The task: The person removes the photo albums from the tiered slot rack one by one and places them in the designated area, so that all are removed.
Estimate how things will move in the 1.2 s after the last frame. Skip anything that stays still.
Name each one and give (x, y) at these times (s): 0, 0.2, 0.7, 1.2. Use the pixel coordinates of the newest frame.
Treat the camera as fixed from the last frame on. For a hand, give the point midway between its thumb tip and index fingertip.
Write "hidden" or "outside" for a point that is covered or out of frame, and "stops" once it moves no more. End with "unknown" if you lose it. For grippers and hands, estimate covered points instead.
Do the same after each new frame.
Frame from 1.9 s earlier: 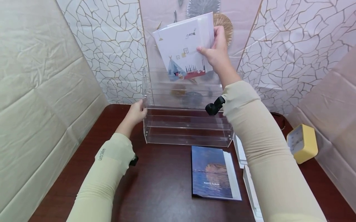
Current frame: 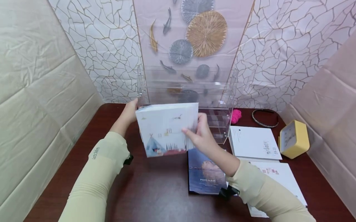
white photo album with teepee illustration: (167, 131) (162, 149) (159, 168) hidden
right hand: (190, 124) (184, 137) (183, 152) unknown

